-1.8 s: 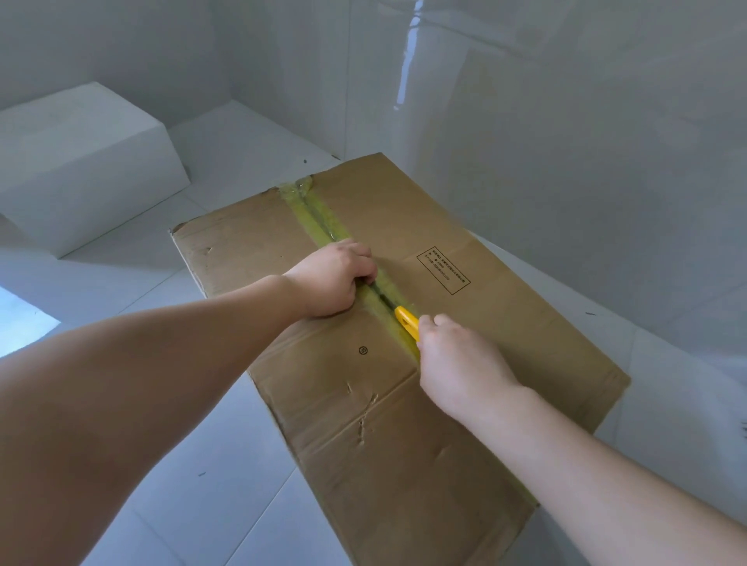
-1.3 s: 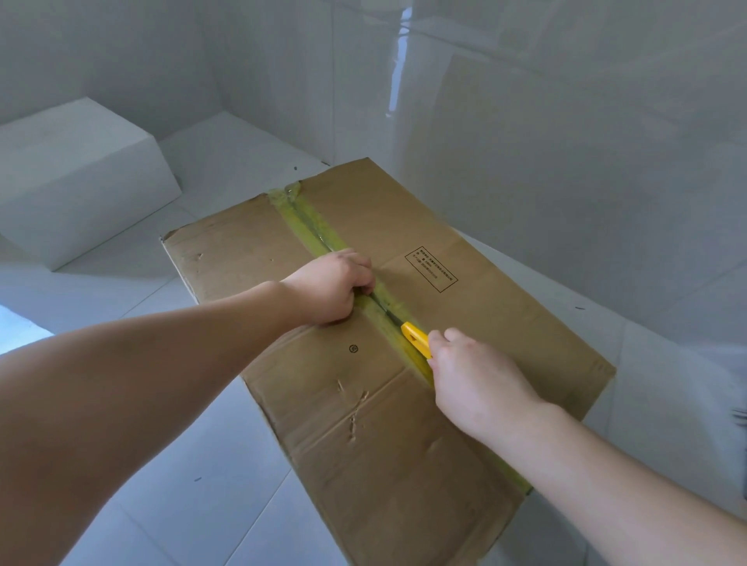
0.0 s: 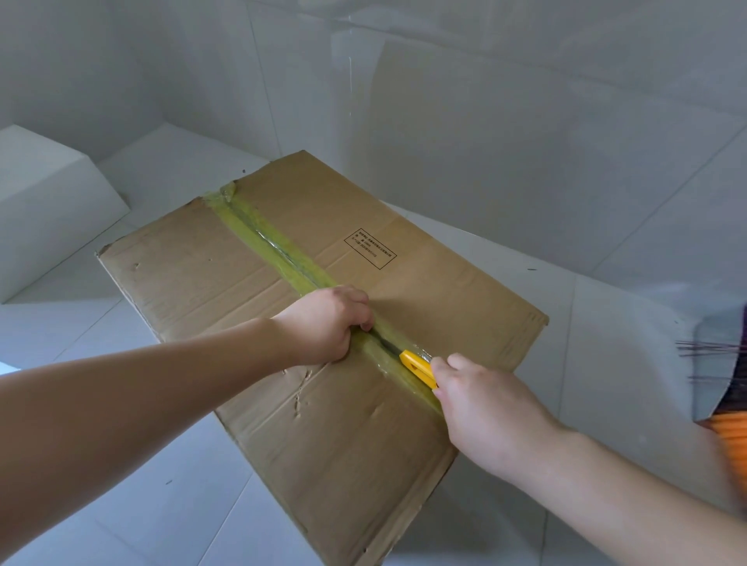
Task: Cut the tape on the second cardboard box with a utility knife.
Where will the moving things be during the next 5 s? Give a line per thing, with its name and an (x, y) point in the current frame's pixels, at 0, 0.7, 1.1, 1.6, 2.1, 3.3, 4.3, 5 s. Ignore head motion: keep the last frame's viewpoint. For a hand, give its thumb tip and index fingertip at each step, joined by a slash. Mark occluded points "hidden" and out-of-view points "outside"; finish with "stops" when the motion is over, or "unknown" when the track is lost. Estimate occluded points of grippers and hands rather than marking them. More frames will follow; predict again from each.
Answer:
yellow utility knife: (427, 375) (470, 412) (495, 435) (521, 459) (544, 511) (491, 302) (557, 283) (568, 286)
left hand: (339, 325)/(361, 334) (374, 356)/(392, 364) (400, 377)/(416, 386) (430, 397)/(443, 408) (435, 400)/(450, 413) (475, 279)/(464, 301) (563, 274)/(553, 251) (493, 250)/(487, 234)
right hand: (445, 381)/(429, 367) (507, 470)/(495, 444) (522, 480)/(523, 468) (551, 508)/(553, 490) outside/(581, 554) (547, 327)/(477, 274) (570, 291)/(561, 285) (508, 222)/(503, 214)

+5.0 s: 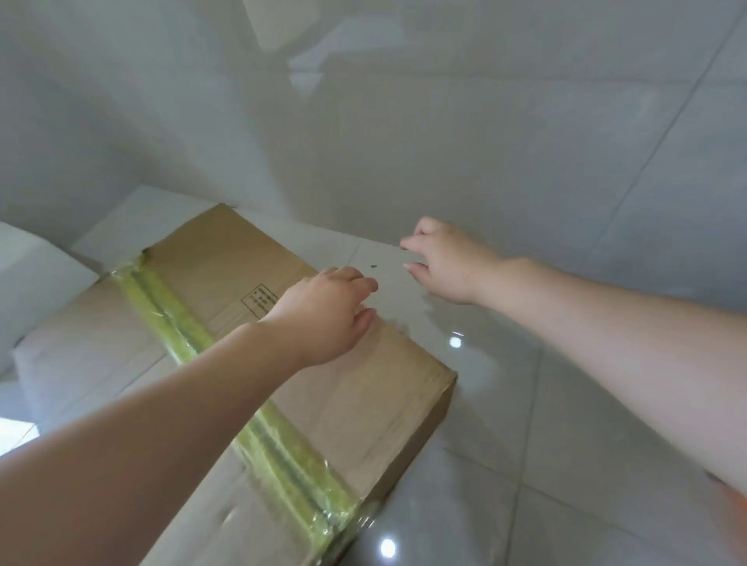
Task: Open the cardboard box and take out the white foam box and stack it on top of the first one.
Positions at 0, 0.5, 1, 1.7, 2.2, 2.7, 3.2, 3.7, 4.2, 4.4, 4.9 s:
brown cardboard box: (228, 391) (228, 391) (252, 396) (250, 384) (272, 385) (208, 403) (221, 414) (212, 419) (120, 479) (190, 458) (243, 427)
left hand: (374, 303)/(378, 279) (160, 396)/(210, 382) (161, 405)/(200, 394) (195, 371)/(242, 353) (214, 375)/(257, 362) (72, 332)/(115, 333) outside/(5, 378) outside/(59, 378) (188, 433)/(235, 401) (316, 533)/(352, 441) (306, 528)/(338, 454)
right hand: (404, 260)/(407, 249) (229, 426)/(230, 393) (223, 425)/(199, 386) (318, 243)/(293, 205) (304, 337)/(313, 278) outside outside (104, 487)/(171, 475) (208, 515)/(262, 479) outside/(355, 440) outside/(404, 464)

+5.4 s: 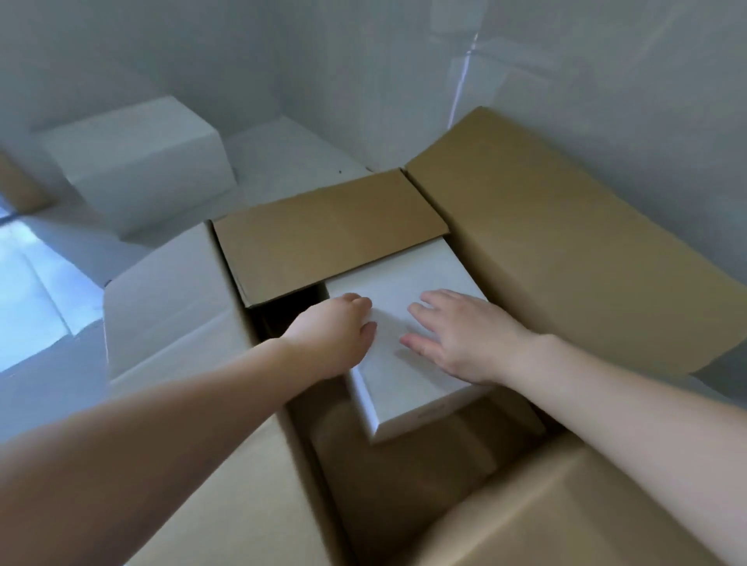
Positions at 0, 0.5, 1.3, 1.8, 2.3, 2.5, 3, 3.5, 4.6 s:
brown cardboard box: (397, 362) (373, 311) (372, 303) (389, 340) stops
white foam box with red label: (409, 333) (409, 333) (409, 333) (409, 333) (391, 337) (391, 337) (397, 325) outside hidden
left hand: (372, 320)/(359, 323) (313, 260)/(313, 222) (272, 229)/(249, 189) (377, 313)/(348, 271) (367, 325)/(331, 285) (372, 322)/(331, 281) (379, 316)/(325, 270) outside unknown
right hand: (397, 334)/(406, 307) (334, 283)/(345, 247) (348, 260)/(353, 228) (437, 299)/(454, 269) (432, 321)/(450, 288) (421, 319)/(452, 274) (419, 320)/(450, 264) unknown

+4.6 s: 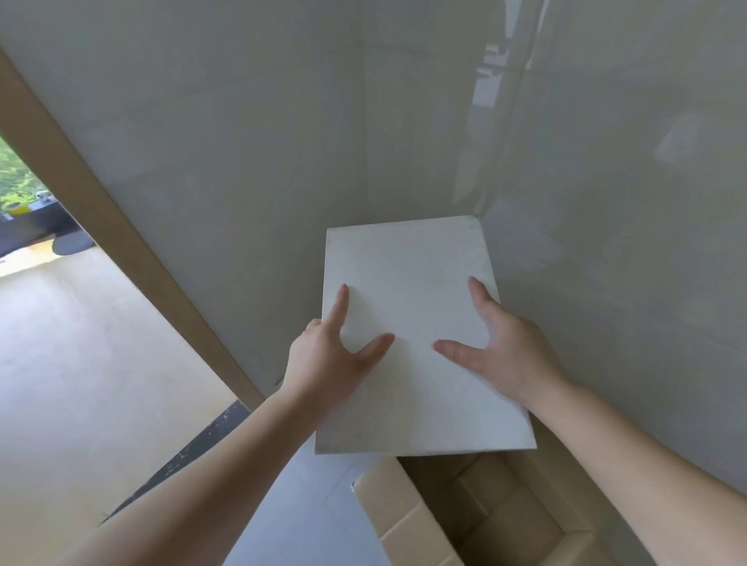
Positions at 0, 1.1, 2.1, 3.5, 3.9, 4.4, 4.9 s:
white foam box with red label: (414, 336) (346, 306) (326, 362) (324, 375) (320, 373) (332, 362) (356, 338)
plain white foam box: (321, 388) (321, 388) (321, 388) (321, 388) (321, 388) (306, 396) (329, 372)
left hand: (389, 329)/(339, 275) (332, 299)/(315, 268) (316, 359)/(319, 335) (298, 359)/(297, 352) (290, 387)/(284, 393) (304, 385)/(312, 391) (332, 361)/(334, 370)
right hand: (436, 343)/(474, 273) (353, 308)/(384, 284) (323, 372)/(350, 364) (321, 387)/(333, 361) (322, 383)/(338, 359) (333, 369)/(358, 345) (357, 341)/(386, 325)

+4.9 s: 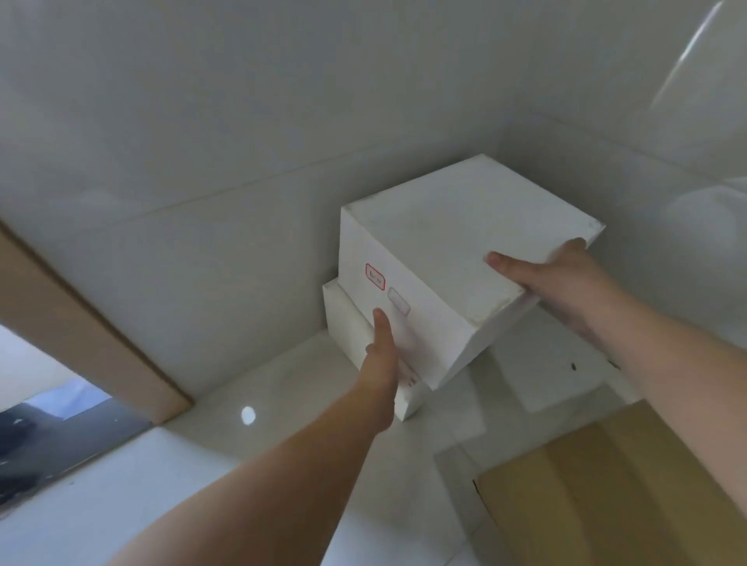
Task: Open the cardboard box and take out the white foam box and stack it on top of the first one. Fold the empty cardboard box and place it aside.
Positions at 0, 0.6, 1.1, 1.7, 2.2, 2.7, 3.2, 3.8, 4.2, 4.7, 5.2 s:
brown cardboard box: (613, 496) (613, 496) (613, 496) (613, 496) (613, 496) (613, 496) (613, 496) (613, 496) (613, 496) (613, 496) outside
white foam box with red label: (461, 263) (484, 230) (484, 226) (478, 229) (481, 224) (490, 223) stops
plain white foam box: (362, 344) (410, 298) (413, 296) (432, 311) (425, 304) (466, 310) stops
left hand: (383, 306)/(376, 342) (442, 264)/(432, 298) (473, 328)/(425, 291) (472, 330)/(424, 291) (475, 327)/(425, 290) (446, 340)/(420, 306) unknown
right hand: (483, 254)/(556, 243) (516, 202)/(553, 211) (552, 202)/(556, 217) (607, 223)/(553, 227) (540, 249)/(516, 271) (531, 308)/(554, 304) unknown

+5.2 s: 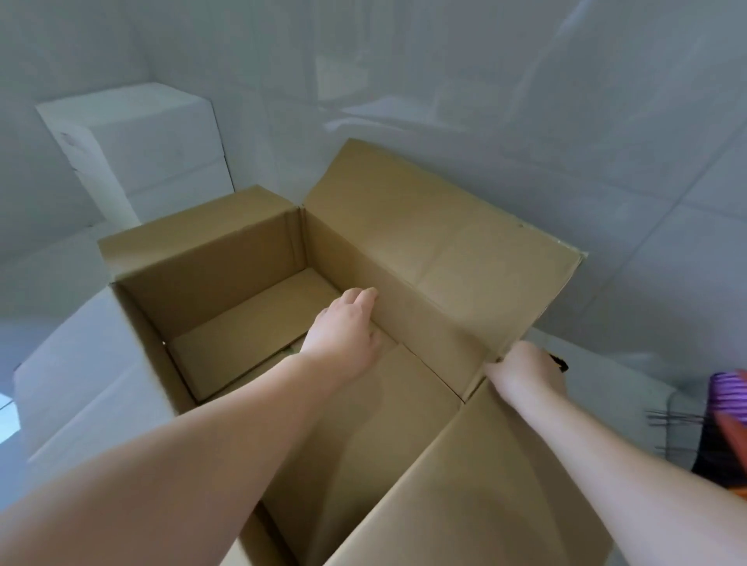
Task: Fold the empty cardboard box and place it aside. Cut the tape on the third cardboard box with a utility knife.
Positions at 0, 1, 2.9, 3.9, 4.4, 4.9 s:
brown cardboard box: (321, 373) (361, 412) (231, 360) (138, 540) (92, 499) (92, 499)
left hand: (373, 327)/(376, 285) (518, 301)/(506, 278) unknown
right hand: (495, 363)/(503, 372) (544, 504)/(551, 490) (350, 364)/(384, 254) (241, 544)/(246, 467) (315, 446)/(343, 363) (365, 458)/(398, 375)

